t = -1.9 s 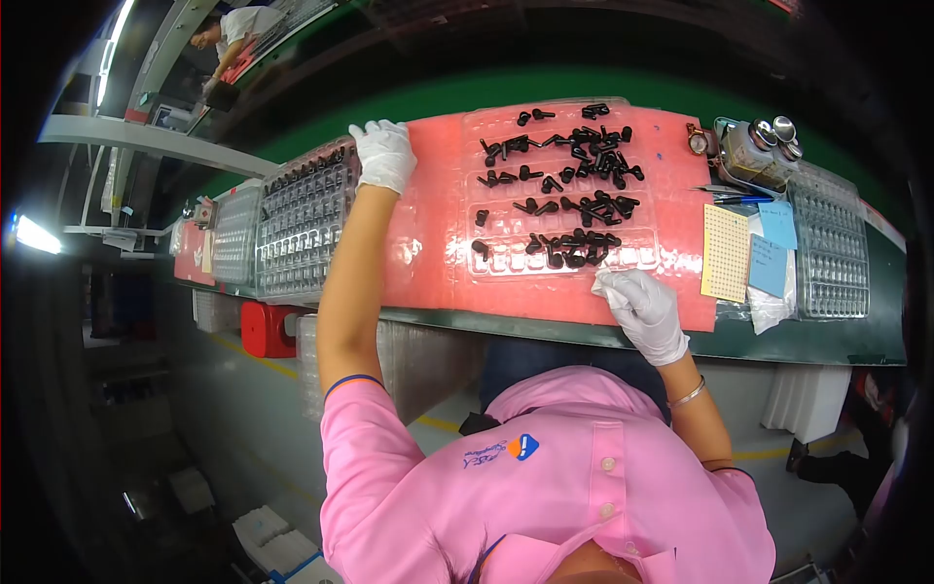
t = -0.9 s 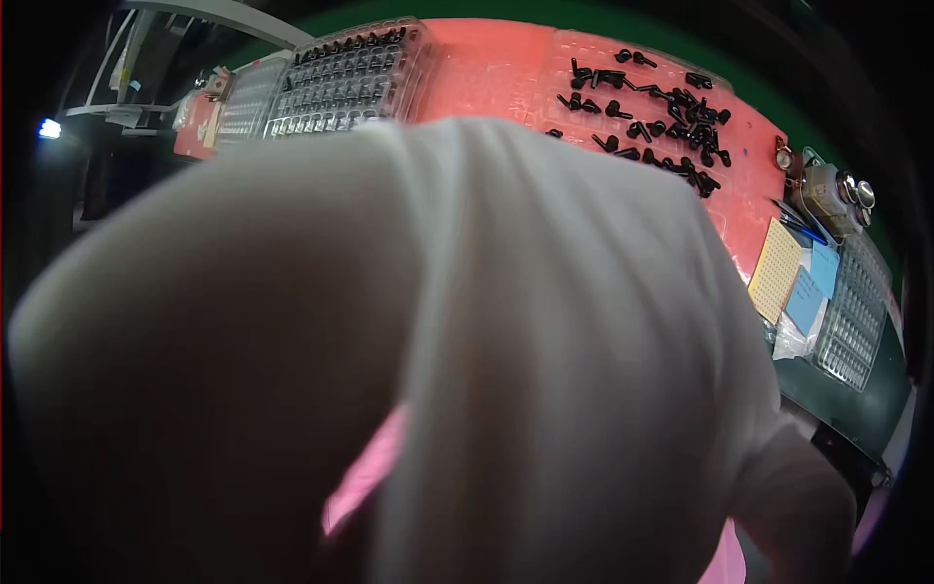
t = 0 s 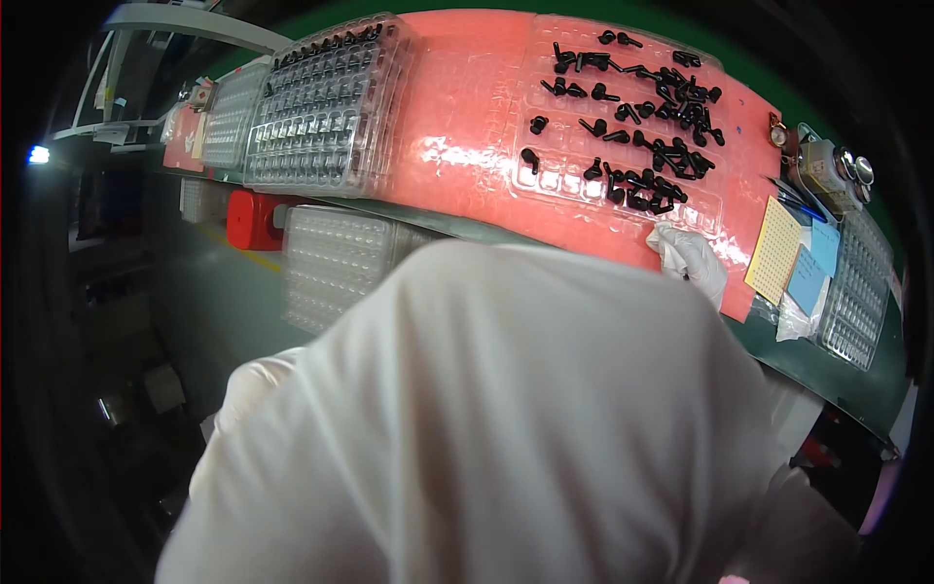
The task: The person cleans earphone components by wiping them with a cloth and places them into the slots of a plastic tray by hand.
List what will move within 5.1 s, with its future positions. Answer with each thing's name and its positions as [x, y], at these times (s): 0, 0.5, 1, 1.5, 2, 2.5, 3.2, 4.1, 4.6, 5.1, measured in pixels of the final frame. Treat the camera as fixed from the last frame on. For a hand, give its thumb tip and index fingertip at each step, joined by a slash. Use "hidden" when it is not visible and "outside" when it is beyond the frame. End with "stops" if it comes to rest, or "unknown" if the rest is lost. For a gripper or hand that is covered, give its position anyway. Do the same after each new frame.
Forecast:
white wiping cloth: [665, 248] [659, 239] [806, 198] [846, 166] [844, 185] [701, 247] [661, 249] [670, 266] [658, 261] [649, 263]
black earbud: [628, 39] [628, 39] [628, 39] [636, 43] [636, 38] [638, 217] [637, 244] [638, 250] [640, 269] [638, 257]
right hand: [659, 239]/[660, 219] [665, 251]/[664, 229] [809, 217]/[808, 203] [850, 174]/[849, 164] [842, 193]/[844, 179] [688, 246]/[695, 221] [662, 259]/[659, 238] [668, 254]/[676, 231] [644, 273]/[647, 249] [640, 268]/[646, 244]

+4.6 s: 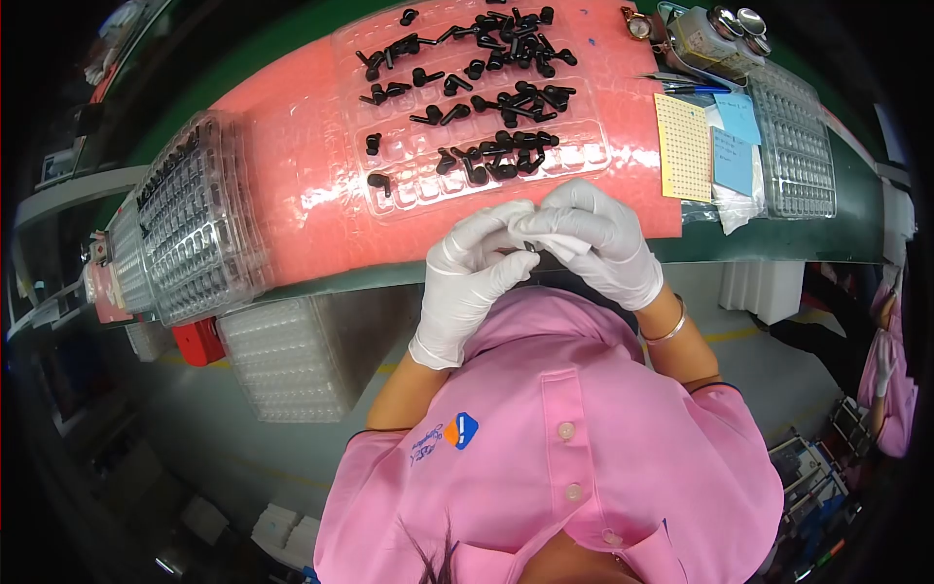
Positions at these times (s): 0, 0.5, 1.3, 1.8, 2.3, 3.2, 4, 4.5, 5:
white wiping cloth: [543, 232] [535, 237] [557, 215] [531, 225] [538, 214] [553, 249] [572, 233] [542, 231] [550, 213]
black earbud: [530, 247] [523, 234] [512, 215] [521, 225] [529, 235] hidden [534, 244] [506, 228] [140, 229]
left hand: [532, 258]/[516, 198] [523, 249]/[506, 191] [487, 225]/[501, 206] [495, 234]/[496, 206] [523, 261]/[509, 230] [525, 253]/[509, 206] [524, 255]/[523, 203] [478, 244]/[505, 223] [150, 224]/[137, 212]
right hand: [535, 249]/[524, 227] [529, 246]/[520, 221] [545, 225]/[535, 193] [532, 234]/[517, 216] [547, 236]/[537, 216] [551, 233]/[548, 218] [545, 249]/[532, 236] [543, 238]/[529, 216] [553, 219]/[546, 203]

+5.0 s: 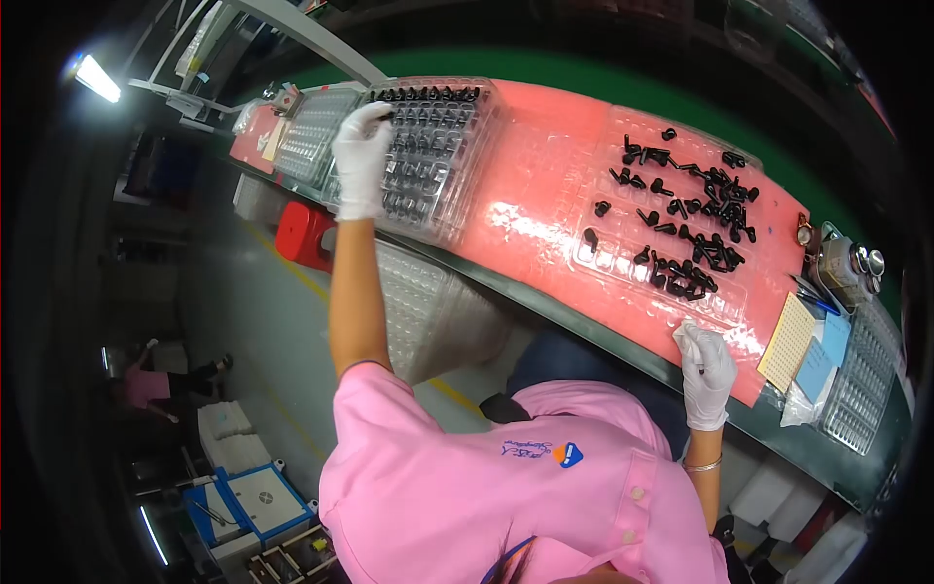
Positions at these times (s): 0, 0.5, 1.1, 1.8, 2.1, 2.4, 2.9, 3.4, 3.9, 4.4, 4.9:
white wiping cloth: [686, 336] [684, 339] [555, 129] [516, 194] [496, 189] [530, 98] [536, 178] [537, 214] [710, 285] [862, 258] [843, 263]
stack of clear slotted plastic trays: [423, 155] [423, 155] [423, 155] [420, 161] [423, 175] [423, 175] [429, 154] [459, 149] [471, 148] stops
black earbud: [384, 117] [369, 117] [353, 118] [428, 90] [465, 107] [465, 107] [499, 155] [503, 174] stops
black earbud: [668, 134] [668, 134] [668, 134] [668, 134] [668, 134] [668, 134] [668, 134] [668, 134] [669, 131] [669, 128] [690, 276]
left hand: [394, 121]/[390, 103] [365, 116]/[364, 107] [357, 231]/[337, 227] [350, 189]/[357, 168] [312, 165]/[316, 150] [352, 249]/[355, 236] [347, 187]/[349, 160] [373, 131]/[381, 112] [679, 134]/[684, 126] [669, 132]/[679, 124] [680, 292]/[686, 261]
right hand: [685, 342]/[689, 328] [682, 341]/[689, 325] [563, 128]/[552, 122] [508, 190]/[507, 197] [496, 192]/[491, 196] [514, 95]/[512, 97] [527, 174]/[519, 168] [531, 206]/[523, 199] [718, 280]/[707, 267] [866, 261]/[865, 255] [841, 281]/[843, 266]

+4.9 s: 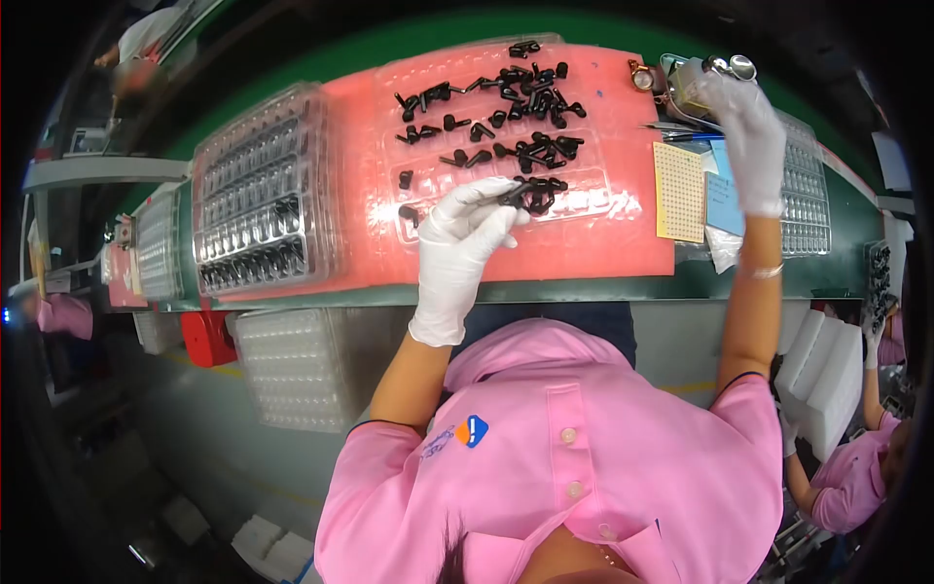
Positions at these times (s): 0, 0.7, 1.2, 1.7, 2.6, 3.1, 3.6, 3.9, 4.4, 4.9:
white wiping cloth: [698, 85] [533, 246] [526, 266] [553, 222] [536, 230] [532, 263] [537, 273] [553, 253] stops
black earbud: [514, 193] [516, 247] [518, 242] [524, 259] [529, 262] [516, 252] stops
left hand: [509, 216]/[499, 181] [511, 262]/[504, 222] [510, 265]/[497, 224] [515, 271]/[515, 231] [529, 283]/[520, 224] [523, 279]/[508, 225] [520, 279]/[509, 231] [528, 270]/[512, 221] [502, 251]/[516, 236] [507, 256]/[515, 236]
right hand: [704, 104]/[699, 88] [548, 256]/[531, 234] [525, 270]/[511, 251] [558, 244]/[543, 227] [550, 254]/[531, 236] [538, 267]/[524, 249] [534, 276]/[525, 259] [546, 265]/[545, 246] [550, 259]/[544, 245] [543, 258]/[534, 233]

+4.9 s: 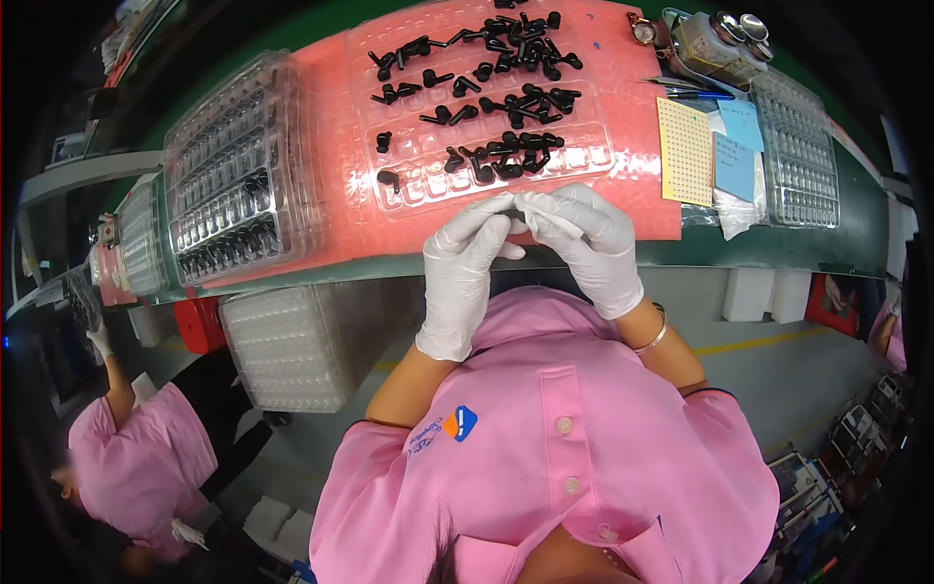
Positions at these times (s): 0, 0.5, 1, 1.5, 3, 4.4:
white wiping cloth: [546, 218] [528, 231] [571, 207] [559, 213] [564, 201] [559, 212]
black earbud: [515, 213] [514, 211] [524, 221] [518, 219] [341, 210] hidden
left hand: [498, 221]/[507, 198] [494, 226]/[491, 198] [517, 239]/[504, 205] [512, 237]/[492, 187] [332, 230]/[325, 196] [418, 48]/[415, 30]
right hand: [539, 222]/[528, 194] [529, 236]/[519, 224] [549, 209]/[545, 189] [536, 220]/[540, 199] [559, 207]/[548, 183] [556, 214]/[549, 193]

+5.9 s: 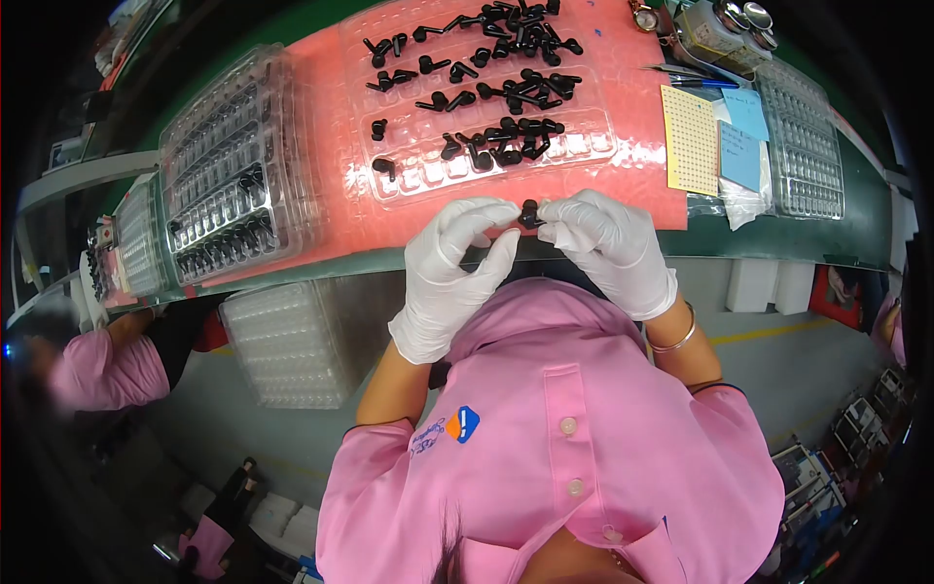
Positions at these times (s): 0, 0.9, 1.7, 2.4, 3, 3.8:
white wiping cloth: [555, 231] [599, 250] [635, 242] [617, 174] [739, 19] [555, 191]
black earbud: [528, 215] [572, 232] [632, 225] [596, 159] [496, 179] [499, 202]
left hand: [509, 233]/[507, 204] [535, 209]/[542, 197] outside [564, 187]/[564, 144] [493, 199]/[485, 161] [504, 218]/[479, 167]
right hand: [551, 238]/[545, 214] [586, 254]/[582, 233] [624, 247]/[630, 226] [608, 188]/[592, 154] [733, 12]/[738, 8] [553, 195]/[536, 174]

